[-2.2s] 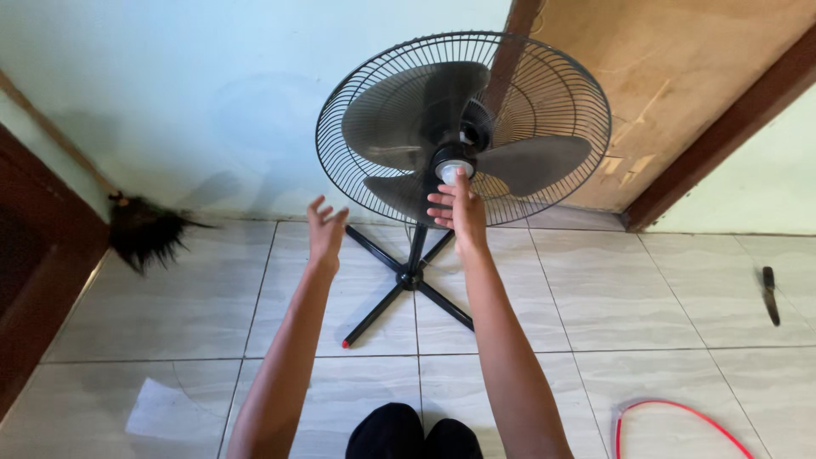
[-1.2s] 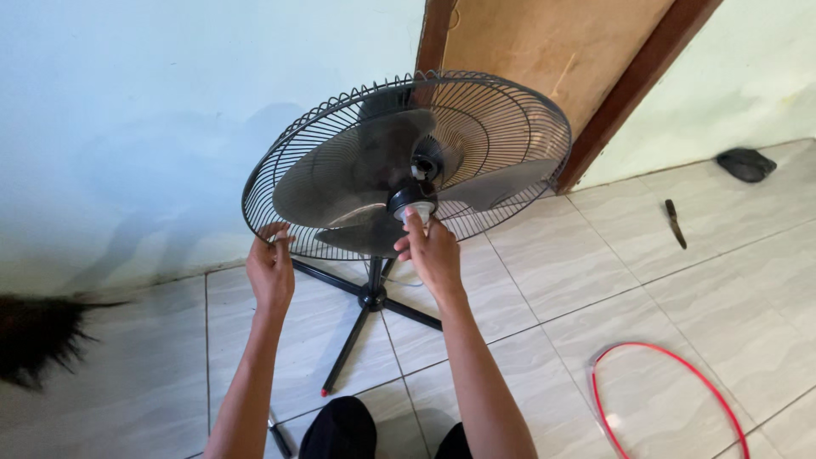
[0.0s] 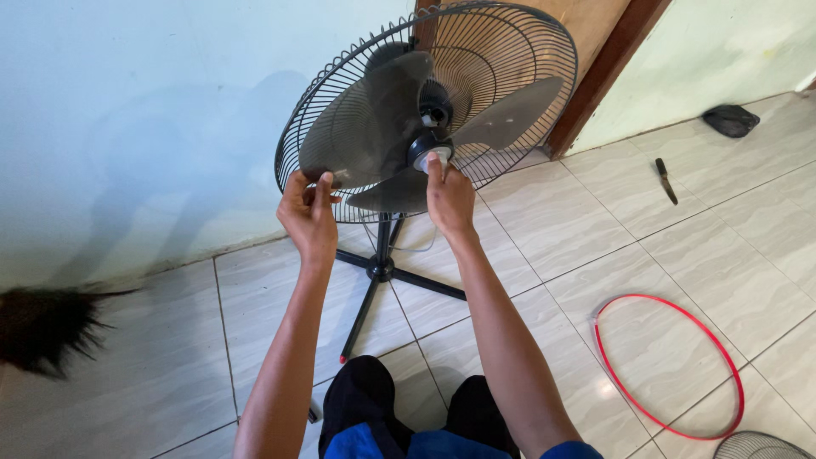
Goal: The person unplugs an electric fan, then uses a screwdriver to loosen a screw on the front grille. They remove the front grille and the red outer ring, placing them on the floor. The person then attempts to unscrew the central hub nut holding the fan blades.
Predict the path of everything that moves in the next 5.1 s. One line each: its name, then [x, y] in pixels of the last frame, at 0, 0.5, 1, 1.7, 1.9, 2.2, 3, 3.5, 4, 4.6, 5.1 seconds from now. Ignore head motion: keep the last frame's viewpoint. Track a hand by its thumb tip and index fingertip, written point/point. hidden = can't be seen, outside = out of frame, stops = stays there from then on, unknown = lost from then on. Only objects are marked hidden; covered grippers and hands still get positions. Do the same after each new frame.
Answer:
left hand: [327, 175]/[327, 175] [334, 196]/[330, 194] [333, 195]/[329, 192] [333, 193]/[331, 194] [335, 195]/[332, 195] [333, 194]/[331, 196] [337, 196]/[334, 200] [336, 196]/[334, 201] [337, 195]/[335, 201] [330, 194]/[327, 195] [352, 199]/[363, 204]
right hand: [432, 155]/[429, 184] [454, 149]/[431, 181] [454, 151]/[423, 178] [421, 158]/[443, 152] [441, 151]/[449, 156] [458, 156]/[430, 165] [429, 160]/[447, 159] [451, 164]/[432, 171] [422, 172]/[450, 154] [456, 160]/[417, 184] [420, 172]/[444, 153]

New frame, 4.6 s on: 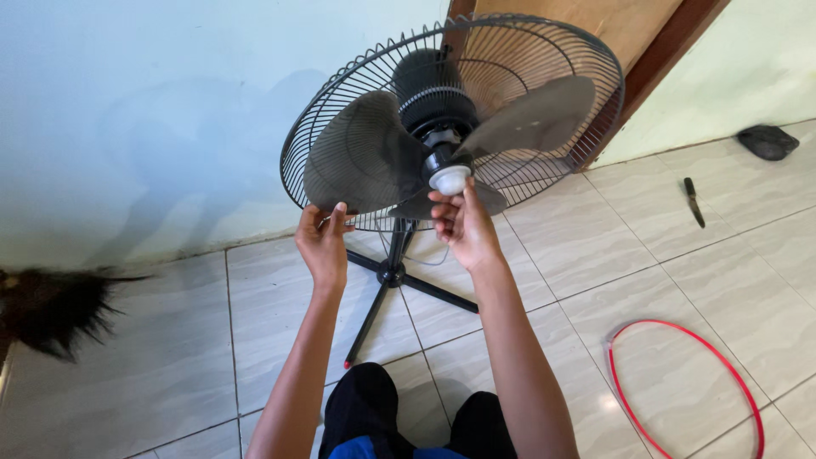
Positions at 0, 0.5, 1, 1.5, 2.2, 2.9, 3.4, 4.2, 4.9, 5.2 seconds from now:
black pedestal fan: [436, 140] [437, 140] [440, 132] stops
left hand: [341, 204]/[338, 205] [364, 209]/[374, 214] [422, 189]/[425, 195] [423, 182]/[426, 192] [425, 178]/[427, 185] [432, 179]/[424, 175] [435, 181]/[419, 169] [434, 180]/[412, 165] stops
right hand: [474, 177]/[431, 199] [435, 189]/[461, 172] [460, 170]/[464, 177] [442, 174]/[463, 163] [439, 182]/[463, 165] [467, 176]/[439, 195] [444, 178]/[463, 181] [443, 180]/[472, 171] [463, 171]/[469, 174] [443, 176]/[463, 176]

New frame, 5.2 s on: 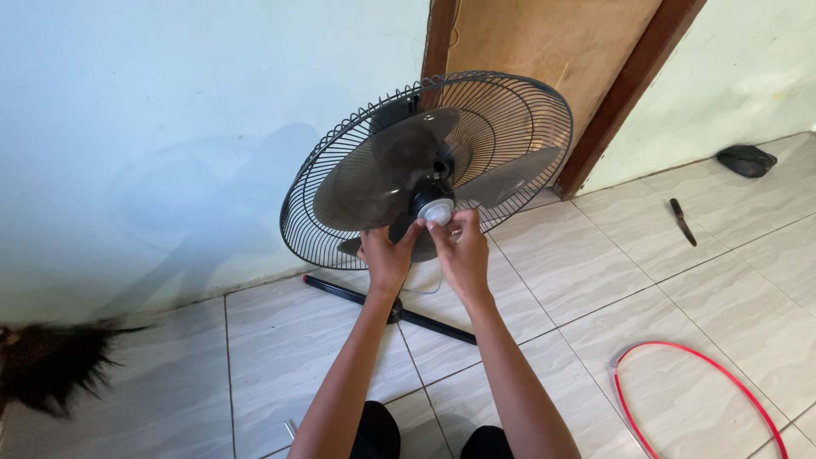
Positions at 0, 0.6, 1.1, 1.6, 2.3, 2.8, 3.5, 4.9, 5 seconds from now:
right hand: [429, 220]/[447, 218] [427, 220]/[447, 225] [455, 210]/[430, 238] [426, 217]/[442, 227] [428, 220]/[447, 225] [449, 211]/[441, 235] [448, 209]/[443, 232] [440, 218]/[446, 228] [429, 224]/[449, 224]

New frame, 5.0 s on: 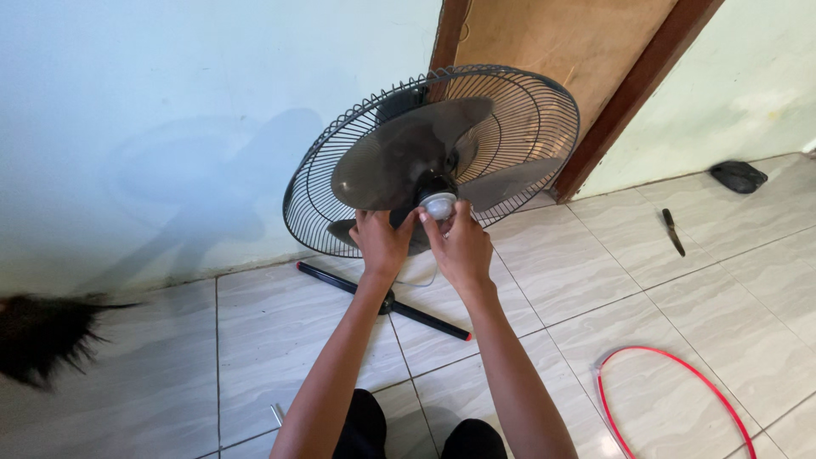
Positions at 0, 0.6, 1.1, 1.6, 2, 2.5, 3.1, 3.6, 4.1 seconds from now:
right hand: [429, 212]/[448, 215] [453, 200]/[439, 223] [457, 203]/[428, 225] [450, 201]/[432, 224] [440, 205]/[443, 220] [454, 205]/[429, 229] [457, 200]/[429, 224] [446, 196]/[431, 219] [425, 208]/[447, 213]

